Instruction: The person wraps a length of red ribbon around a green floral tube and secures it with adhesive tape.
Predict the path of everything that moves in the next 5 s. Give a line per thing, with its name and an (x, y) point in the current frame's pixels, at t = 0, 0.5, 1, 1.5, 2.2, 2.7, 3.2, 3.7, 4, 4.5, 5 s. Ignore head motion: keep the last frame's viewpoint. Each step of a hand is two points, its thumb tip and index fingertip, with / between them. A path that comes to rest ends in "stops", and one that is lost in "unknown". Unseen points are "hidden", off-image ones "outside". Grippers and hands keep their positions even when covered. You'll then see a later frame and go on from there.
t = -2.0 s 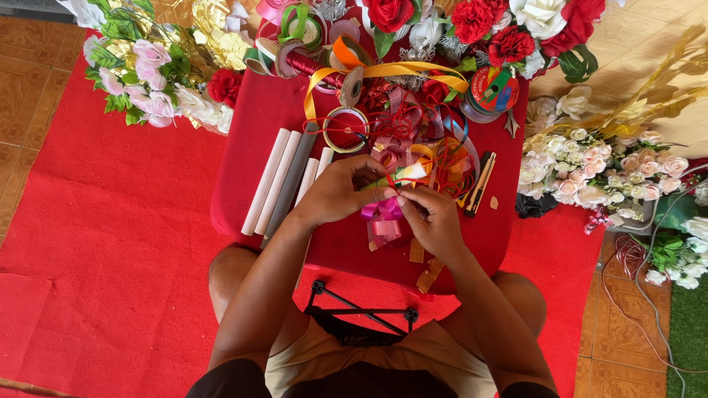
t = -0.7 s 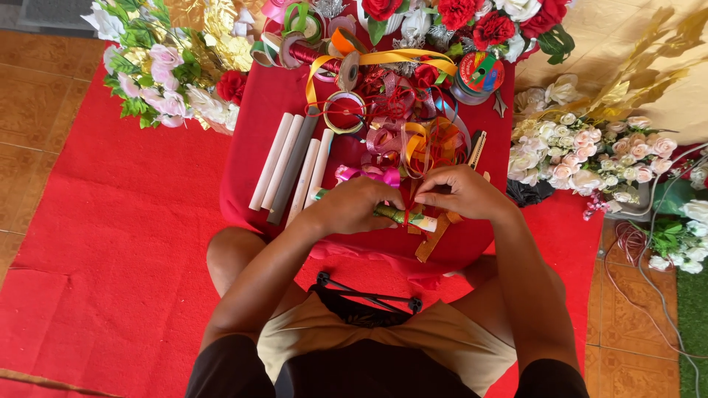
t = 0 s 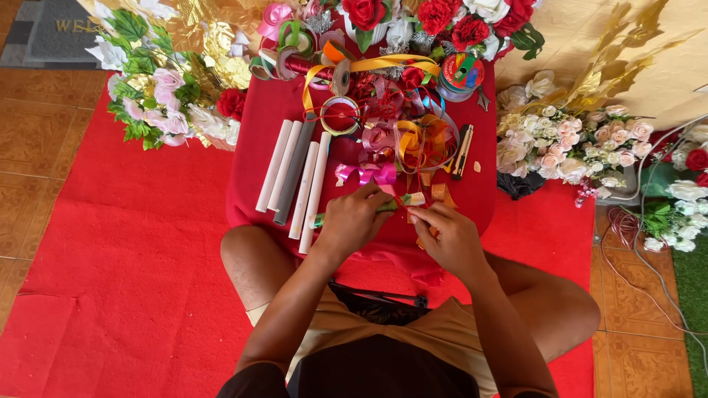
green floral tube: (368, 210) (373, 220) (376, 220) (383, 221) (379, 246) (356, 244) (352, 223) (357, 225) (357, 226) (364, 228) (369, 247)
thin red ribbon: (402, 207) (405, 216) (402, 214) (401, 217) (402, 252) (386, 242) (383, 220) (387, 220) (387, 222) (389, 224) (398, 250)
left hand: (388, 214)/(389, 200) (392, 221)/(403, 207) (395, 225)/(398, 204) (395, 224)/(391, 208) (394, 257)/(396, 239) (376, 255)/(379, 242) (371, 225)/(371, 211) (374, 228)/(380, 207) (375, 229)/(382, 209) (381, 233)/(386, 212) (386, 260)/(395, 240)
right hand: (417, 219)/(407, 211) (412, 231)/(404, 224) (413, 229)/(405, 220) (412, 223)/(405, 223) (408, 233)/(409, 235) (396, 227)/(397, 227) (396, 236)/(390, 236) (399, 234)/(394, 236) (399, 237)/(395, 240) (398, 237)/(393, 236) (406, 237)/(405, 238)

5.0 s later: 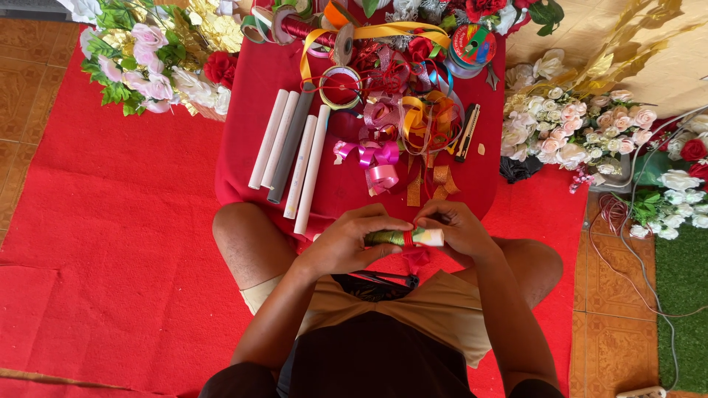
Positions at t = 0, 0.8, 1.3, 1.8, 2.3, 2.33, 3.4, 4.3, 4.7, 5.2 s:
green floral tube: (382, 237) (364, 225) (366, 225) (372, 220) (380, 218) (381, 218) (376, 240) (373, 224) (376, 222) (383, 227)
thin red ribbon: (408, 237) (398, 219) (399, 220) (403, 211) (405, 209) (406, 209) (410, 240) (404, 216) (404, 213) (407, 220)
left hand: (399, 250)/(410, 230) (386, 230)/(395, 212) (386, 231)/(399, 209) (393, 223)/(402, 199) (401, 220)/(404, 195) (402, 221)/(405, 196) (396, 250)/(406, 235) (395, 226)/(404, 204) (395, 224)/(402, 199) (400, 233)/(407, 205)
right hand: (417, 223)/(416, 224) (409, 228)/(402, 224) (408, 229)/(399, 224) (418, 226)/(410, 217) (418, 220)/(414, 213) (419, 219)/(414, 213) (418, 231)/(420, 229) (414, 227)/(407, 223) (419, 225)/(413, 222) (425, 228)/(417, 226)

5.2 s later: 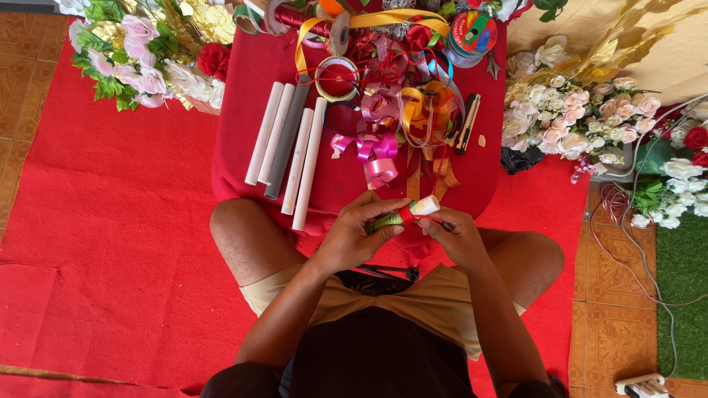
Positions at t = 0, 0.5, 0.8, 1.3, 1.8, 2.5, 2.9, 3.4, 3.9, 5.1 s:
green floral tube: (383, 223) (389, 243) (377, 251) (367, 231) (364, 223) (379, 220) (388, 229) (368, 242) (364, 224) (387, 252)
thin red ribbon: (407, 214) (414, 244) (412, 257) (404, 230) (399, 219) (406, 213) (412, 224) (404, 241) (399, 217) (417, 257)
left hand: (400, 229)/(407, 200) (404, 257)/(417, 233) (398, 265)/(412, 252) (388, 238)/(400, 223) (385, 228)/(399, 208) (395, 227)/(403, 202) (404, 238)/(409, 215) (390, 250)/(398, 235) (386, 228)/(393, 210) (401, 265)/(417, 250)
right hand: (425, 222)/(417, 220) (418, 224)/(419, 229) (416, 219)/(419, 221) (409, 226)/(410, 227) (408, 232)/(408, 228) (418, 217)/(414, 214) (417, 221)/(417, 214) (414, 226)/(415, 224) (409, 228)/(406, 223) (426, 235)/(427, 235)

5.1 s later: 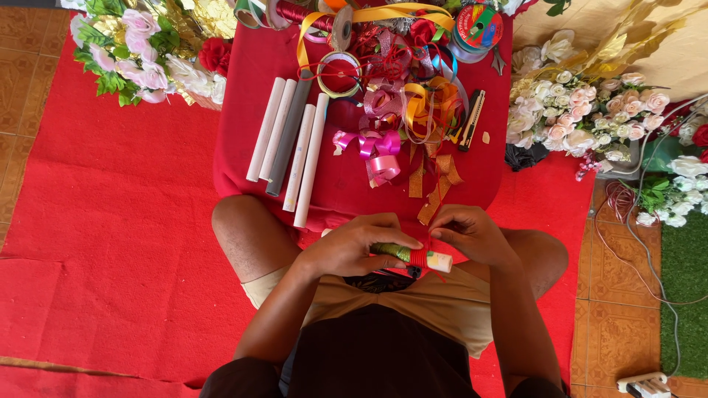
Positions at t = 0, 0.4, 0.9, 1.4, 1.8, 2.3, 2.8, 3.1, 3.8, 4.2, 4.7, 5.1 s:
green floral tube: (389, 250) (376, 244) (369, 220) (371, 215) (370, 217) (373, 214) (383, 231) (379, 245) (367, 220) (373, 212) (387, 224) (381, 248)
thin red ribbon: (419, 255) (413, 251) (408, 213) (407, 206) (407, 208) (405, 206) (413, 229) (414, 248) (402, 211) (405, 201) (413, 215) (416, 255)
left hand: (404, 264)/(420, 248) (396, 258)/(408, 246) (392, 225)/(400, 206) (393, 217)/(403, 191) (392, 220)/(406, 198) (393, 217)/(405, 192) (399, 237)/(418, 216) (399, 257)/(421, 239) (389, 226)/(396, 205) (393, 214)/(399, 192) (404, 231)/(407, 206) (399, 263)/(410, 245)
right hand: (429, 233)/(430, 233) (424, 232)/(426, 230) (422, 223)/(419, 220) (422, 224)/(418, 217) (422, 224)/(417, 221) (419, 220)/(416, 217) (425, 223)/(424, 224) (422, 225)/(426, 226) (415, 223)/(412, 216) (422, 213)/(418, 214) (428, 214)/(425, 213) (423, 228)/(425, 231)

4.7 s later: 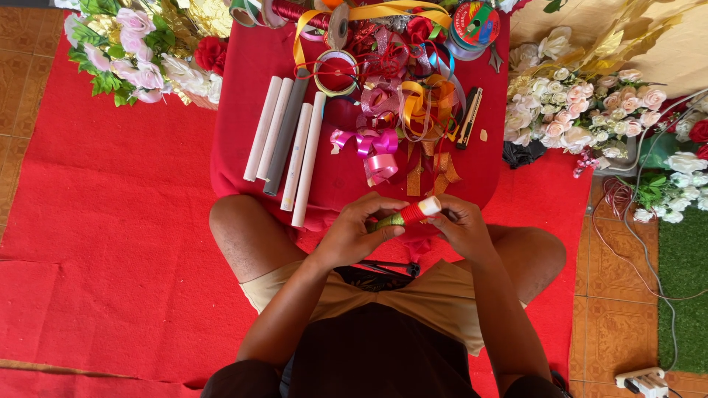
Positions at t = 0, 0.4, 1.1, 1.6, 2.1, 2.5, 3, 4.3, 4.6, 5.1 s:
green floral tube: (385, 222) (379, 247) (365, 211) (378, 216) (371, 246) (362, 218) (369, 209) (393, 247) (393, 243) (396, 240)
thin red ribbon: (412, 213) (415, 253) (400, 198) (408, 205) (408, 253) (398, 207) (398, 196) (408, 214) stops
left hand: (403, 229)/(405, 205) (397, 261)/(408, 244) (385, 213)/(392, 193) (397, 222)/(400, 198) (389, 260)/(401, 246) (384, 221)/(391, 202) (390, 213)/(391, 188) (394, 228)/(412, 220) (395, 224)/(413, 219) (395, 217)/(415, 219)
right hand: (427, 212)/(423, 212) (421, 226)/(423, 229) (418, 210)/(414, 208) (425, 206)/(421, 209) (415, 234)/(417, 230) (412, 214)/(410, 211) (423, 204)/(417, 203) (421, 207)/(408, 198) stops

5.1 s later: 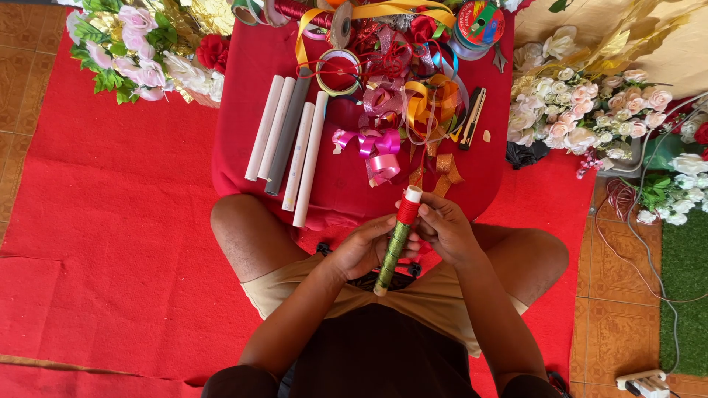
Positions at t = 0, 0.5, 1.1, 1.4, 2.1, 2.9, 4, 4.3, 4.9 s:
green floral tube: (397, 241) (407, 235) (399, 244) (398, 243) (385, 226) (380, 246) (366, 235) (362, 224) (385, 240)
thin red ribbon: (408, 211) (413, 209) (400, 225) (399, 225) (394, 213) (393, 225) (403, 226) (395, 208) (401, 229)
left hand: (396, 218)/(416, 220) (392, 211)/(398, 205) (393, 206)/(393, 202) (388, 200)/(389, 184) (397, 225)/(387, 202) (389, 240)/(391, 214) (395, 239)/(398, 221) (390, 220)/(388, 201) (394, 246)/(396, 220)
right hand: (420, 208)/(410, 194) (425, 205)/(417, 190) (412, 223)/(403, 207) (411, 222)/(402, 206) (407, 214)/(407, 205) (425, 216)/(422, 218) (415, 230)/(417, 228) (416, 220)/(411, 219) (423, 223)/(422, 227)

